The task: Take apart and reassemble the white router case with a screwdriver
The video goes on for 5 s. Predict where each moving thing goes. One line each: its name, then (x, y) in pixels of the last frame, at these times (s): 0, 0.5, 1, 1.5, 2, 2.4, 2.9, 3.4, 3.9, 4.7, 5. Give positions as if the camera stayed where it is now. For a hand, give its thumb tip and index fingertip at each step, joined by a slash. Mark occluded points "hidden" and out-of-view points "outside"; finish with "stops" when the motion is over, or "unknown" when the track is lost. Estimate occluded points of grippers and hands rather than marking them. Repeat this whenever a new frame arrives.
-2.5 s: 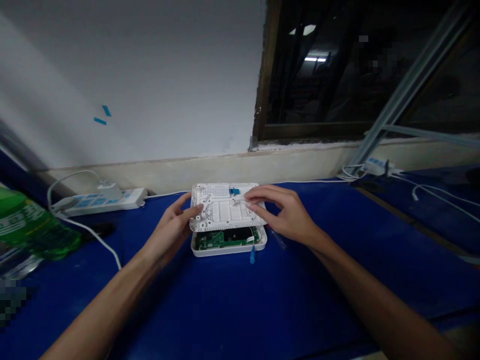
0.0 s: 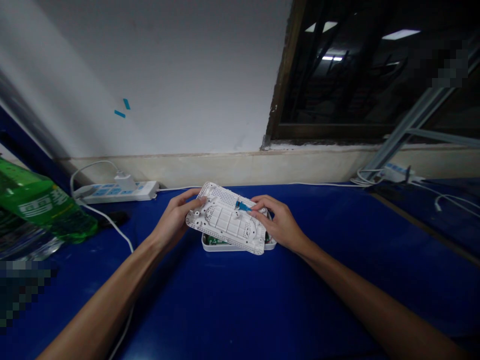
white router cover: (227, 217) (224, 215) (224, 215) (225, 215) (224, 215) (226, 215) (225, 215) (226, 215) (228, 213) (230, 200) (233, 197)
blue fiber connector: (247, 208) (244, 205) (244, 205) (245, 205) (245, 205) (246, 205) (246, 205) (247, 205) (247, 205) (250, 199) (257, 210)
left hand: (209, 199)/(212, 191) (208, 197)/(213, 192) (207, 197)/(211, 191) (207, 197)/(212, 191) (208, 197)/(212, 192) (207, 198)/(212, 192) (208, 200)/(213, 195) (209, 200)/(215, 194) (209, 200)/(215, 194) (211, 200)/(210, 180) (209, 196)/(205, 180)
right hand: (252, 211)/(254, 213) (250, 209)/(251, 209) (253, 210)/(249, 208) (254, 209)/(252, 207) (254, 210)/(251, 207) (254, 209)/(251, 207) (255, 207)/(251, 207) (256, 208)/(251, 208) (254, 208)/(250, 208) (255, 205)/(252, 190) (257, 219)/(246, 197)

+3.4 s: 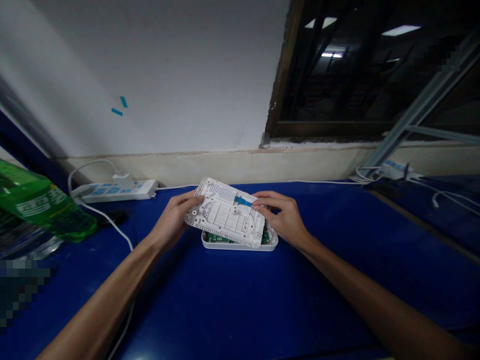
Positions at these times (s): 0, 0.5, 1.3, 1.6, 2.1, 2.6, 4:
white router cover: (226, 213) (227, 211) (229, 198) (232, 195) (239, 227) (232, 221) (238, 229)
blue fiber connector: (247, 203) (247, 203) (250, 197) (257, 208) hidden hidden hidden
left hand: (208, 198)/(214, 192) (209, 198)/(215, 192) (210, 198)/(209, 178) (209, 194)/(204, 178) (217, 210)/(218, 196) (213, 202)/(213, 191) (230, 247)/(235, 210)
right hand: (256, 205)/(250, 206) (254, 205)/(249, 206) (254, 203)/(251, 187) (256, 217)/(245, 195) (259, 259)/(238, 189) (246, 256)/(230, 191) (249, 251)/(235, 215)

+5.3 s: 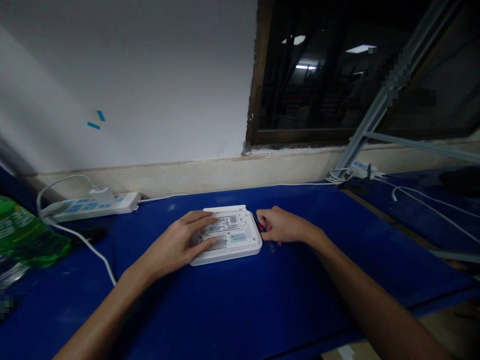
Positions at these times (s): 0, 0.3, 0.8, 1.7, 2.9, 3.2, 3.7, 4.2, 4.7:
clear and red screwdriver: (264, 230) (262, 214) (232, 233) (242, 219) (229, 234) (243, 222) (293, 213) (291, 219) (276, 222)
left hand: (216, 240)/(221, 220) (217, 238)/(223, 220) (228, 229)/(229, 227) (208, 228)/(222, 218) (226, 237)/(218, 218) (212, 221)/(210, 211) (264, 248)/(266, 222) (255, 255)/(255, 210) (230, 257)/(237, 222)
right hand: (263, 237)/(265, 228) (258, 219)/(264, 214) (234, 243)/(250, 235) (240, 226)/(237, 220) (228, 242)/(223, 236) (238, 227)/(234, 223) (290, 218)/(287, 217) (289, 224)/(286, 222) (272, 228)/(271, 227)

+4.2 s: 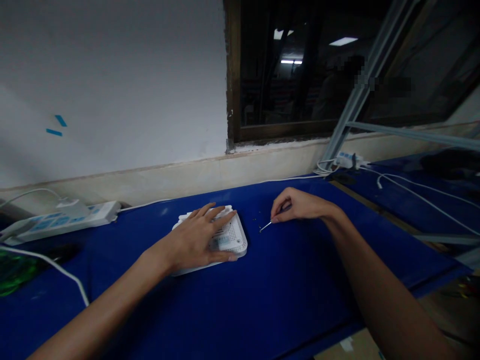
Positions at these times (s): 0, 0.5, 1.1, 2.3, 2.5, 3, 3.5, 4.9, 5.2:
clear and red screwdriver: (276, 217) (259, 222) (262, 222) (193, 230) (190, 236) (220, 221) (272, 210) (245, 205) (231, 206)
left hand: (237, 260)/(238, 211) (210, 265)/(219, 225) (221, 277)/(231, 238) (153, 278)/(173, 225) (152, 279)/(172, 224) (165, 274)/(178, 221) (207, 270)/(217, 226) (216, 264)/(224, 219) (216, 265)/(220, 216)
right hand: (274, 223)/(272, 220) (254, 229)/(254, 227) (258, 230)/(258, 228) (188, 238)/(190, 235) (184, 244)/(185, 241) (215, 230)/(216, 229) (267, 214)/(268, 215) (243, 211)/(241, 210) (238, 208)/(233, 213)

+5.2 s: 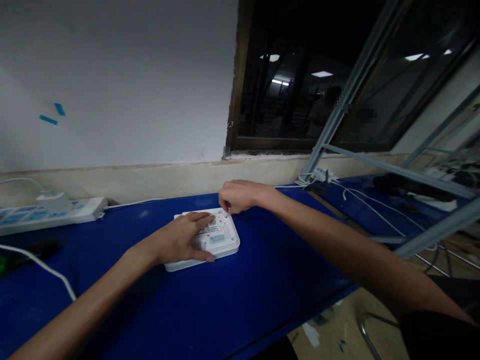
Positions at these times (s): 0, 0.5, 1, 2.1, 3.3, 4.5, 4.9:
right hand: (233, 210)/(229, 213) (217, 207)/(215, 195) (226, 194)/(220, 187) (229, 195)/(221, 188) (224, 200)/(220, 192) stops

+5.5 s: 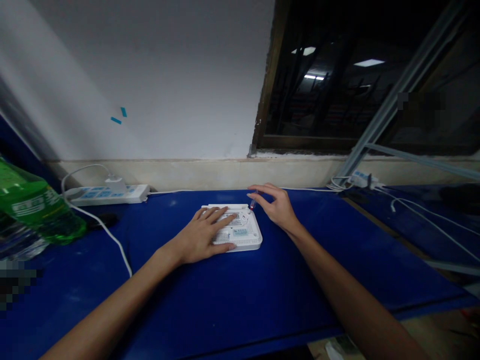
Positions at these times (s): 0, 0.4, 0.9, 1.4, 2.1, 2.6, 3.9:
clear and red screwdriver: (253, 202) (252, 200) (251, 200) (255, 198) (261, 206) (255, 215) (258, 217)
right hand: (251, 195)/(247, 189) (251, 198)/(244, 183) (249, 200)/(244, 183) (248, 201)/(248, 185) (258, 211)/(259, 186) (258, 209)/(250, 196) (258, 209)/(251, 201)

